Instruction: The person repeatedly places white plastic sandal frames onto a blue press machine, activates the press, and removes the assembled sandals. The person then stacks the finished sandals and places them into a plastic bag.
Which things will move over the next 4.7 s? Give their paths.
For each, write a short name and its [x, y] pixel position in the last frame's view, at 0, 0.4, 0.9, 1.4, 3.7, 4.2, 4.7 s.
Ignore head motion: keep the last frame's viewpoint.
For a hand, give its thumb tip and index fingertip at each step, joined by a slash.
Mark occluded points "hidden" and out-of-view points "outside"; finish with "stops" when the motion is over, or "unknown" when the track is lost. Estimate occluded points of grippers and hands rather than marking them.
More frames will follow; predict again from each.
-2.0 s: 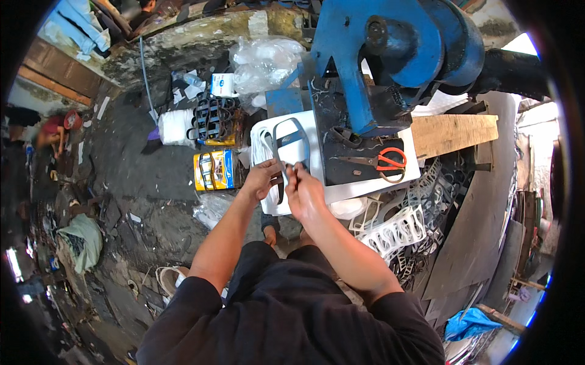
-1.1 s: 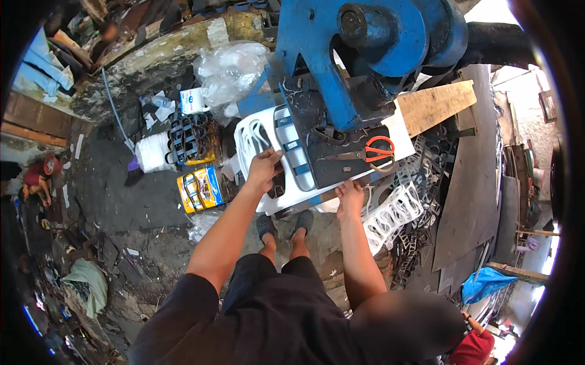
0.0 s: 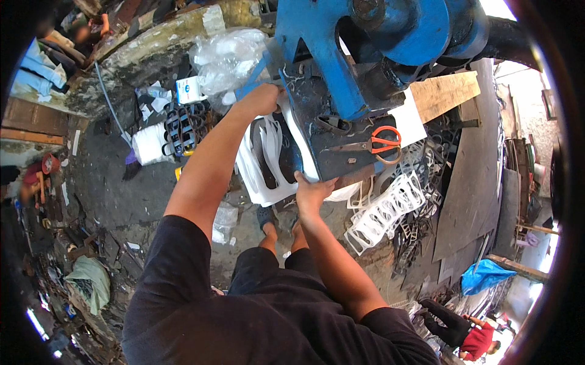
stack of white sheets with cutouts: [302, 151] [301, 149] [304, 154] [303, 155] [353, 165] [353, 165] [285, 143]
long black press lever: hidden hidden hidden hidden [492, 124] [498, 66] [471, 40]
left hand: [277, 110]/[282, 91] [276, 110]/[280, 92] [286, 94]/[286, 89] [286, 95]/[284, 92] [500, 229]/[498, 218] [355, 216]/[354, 197] [293, 180]/[293, 168]
right hand: [298, 174]/[337, 174] [304, 172]/[316, 182] [313, 183]/[347, 174] [320, 175]/[332, 168] [473, 185]/[486, 190] [537, 199]/[547, 200] [532, 155]/[541, 155]

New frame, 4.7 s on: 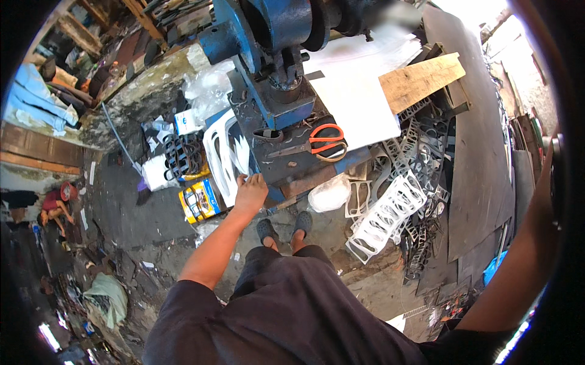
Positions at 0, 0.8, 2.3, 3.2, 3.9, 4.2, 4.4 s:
blue sole-shaped cutting die: hidden [251, 166] [243, 173] [304, 223] [310, 222] [327, 230] [350, 215]
stack of white sheets with cutouts: [239, 157] [264, 172] [269, 185] [259, 179] stops
long black press lever: [375, 11] outside stops
white sole-shaped cutouts: hidden hidden [242, 169] [320, 214] [343, 192] hidden hidden
left hand: [263, 190]/[262, 180] [248, 158]/[249, 165] [230, 135]/[239, 138] [305, 241]/[295, 202] [318, 235]/[301, 212] [344, 247]/[316, 215] [267, 197]/[252, 185]
right hand: [498, 107]/[515, 104] [288, 189]/[288, 189] [234, 154]/[239, 139] [322, 216]/[322, 209] [351, 205]/[355, 206] [348, 221]/[327, 223] [366, 210]/[353, 199]

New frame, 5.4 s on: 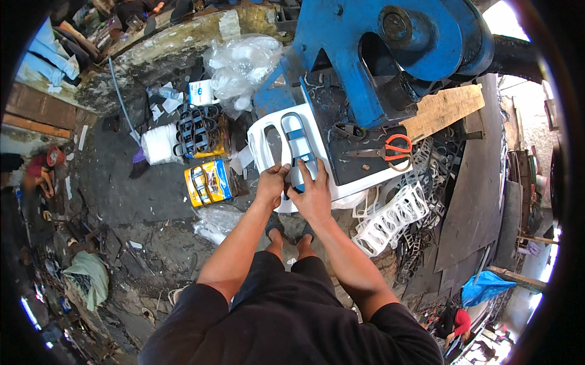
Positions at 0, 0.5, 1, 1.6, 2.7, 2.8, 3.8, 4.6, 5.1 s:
stack of white sheets with cutouts: [317, 151] [324, 165] [321, 156] [318, 163] [318, 155] [319, 156] [319, 154] [323, 164] [314, 167]
left hand: [288, 167]/[290, 166] [290, 161]/[292, 161] [305, 123]/[303, 119] [300, 112]/[300, 108] [306, 122]/[308, 109] [305, 122]/[307, 109] [305, 119]/[309, 105] [307, 124]/[313, 129] [302, 103]/[318, 113]
right hand: [292, 188]/[302, 161] [341, 193]/[341, 194] [361, 182]/[357, 182] [323, 190]/[332, 181] [324, 183]/[341, 181] [324, 183]/[340, 181] [322, 180]/[338, 176] [355, 179]/[349, 179] [359, 174]/[353, 172]

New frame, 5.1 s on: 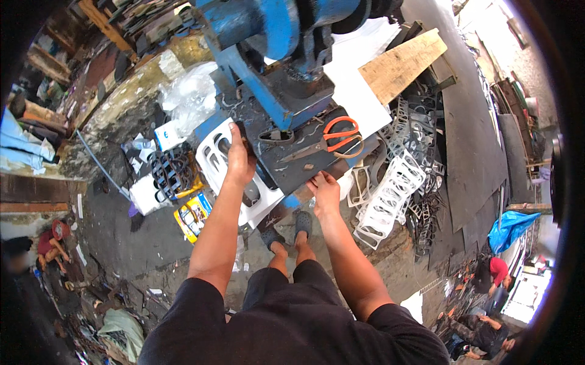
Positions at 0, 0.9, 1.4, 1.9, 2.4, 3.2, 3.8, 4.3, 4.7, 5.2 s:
blue sole-shaped cutting die: hidden hidden hidden hidden hidden hidden [261, 177] [242, 190] [255, 187] [287, 194]
stack of white sheets with cutouts: [261, 183] [431, 99] [431, 99] [431, 99] [431, 99] [254, 180] [251, 198] [264, 171] [284, 195] [259, 169]
long black press lever: hidden hidden [373, 67] hidden hidden outside stops
white sole-shaped cutouts: hidden hidden hidden hidden hidden hidden [265, 186] [259, 184] [253, 182] [291, 177]

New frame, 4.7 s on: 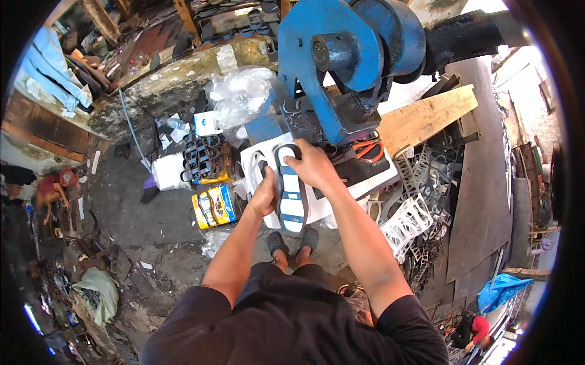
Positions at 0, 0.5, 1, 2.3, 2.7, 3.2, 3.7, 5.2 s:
blue sole-shaped cutting die: [291, 187] [326, 194] [342, 233] [392, 217] [389, 219] [281, 171] [288, 166] hidden
stack of white sheets with cutouts: [313, 201] [298, 173] [298, 173] [298, 173] [299, 171] [305, 176] [309, 177] [301, 171]
white sole-shaped cutouts: [291, 182] [333, 181] [347, 233] hidden hidden hidden hidden hidden
left hand: [276, 171]/[288, 173] [316, 205]/[294, 167] [342, 248]/[342, 216] [357, 224]/[348, 210] [292, 164]/[295, 165] [278, 180]/[282, 178] [278, 178]/[282, 177] [285, 140]/[286, 132]
right hand: [285, 162]/[295, 145] [333, 190]/[342, 166] [353, 229]/[350, 224] [406, 214]/[395, 213] [390, 229]/[394, 213] [285, 204]/[291, 185] [286, 196]/[293, 189] [304, 202]/[322, 199]

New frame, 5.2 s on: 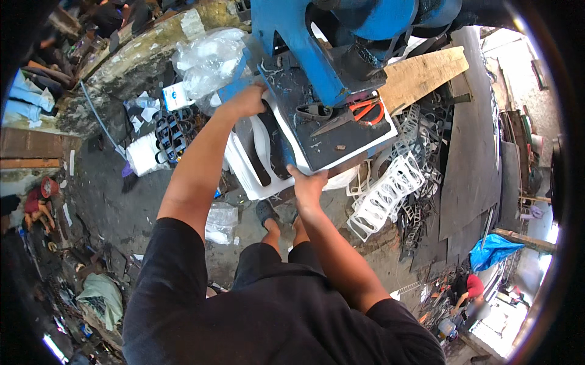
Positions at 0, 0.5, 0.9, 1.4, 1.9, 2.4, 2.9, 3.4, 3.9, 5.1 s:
stack of white sheets with cutouts: [288, 135] [285, 134] [293, 145] [291, 146] [290, 145] [294, 146] [296, 143] [292, 140] [275, 154] [329, 131]
long black press lever: [489, 13] [489, 13] [489, 13] [489, 13] [489, 13] [489, 13] [489, 13] [489, 13] hidden [458, 103]
left hand: [266, 101]/[267, 92] [260, 94]/[259, 82] [265, 93]/[262, 83] [262, 88]/[259, 86] [254, 85]/[254, 78] [273, 110]/[267, 99] [274, 112]/[272, 99] [274, 114]/[273, 111] [264, 93]/[277, 101] [478, 186]/[473, 172]
right hand: [295, 169]/[314, 165] [298, 167]/[314, 162] [328, 169]/[327, 164] [312, 166]/[313, 157] [320, 166]/[320, 161] [323, 167]/[335, 158] [315, 166]/[326, 160] [332, 166]/[337, 163] [339, 151]/[333, 151] [432, 161]/[454, 163]

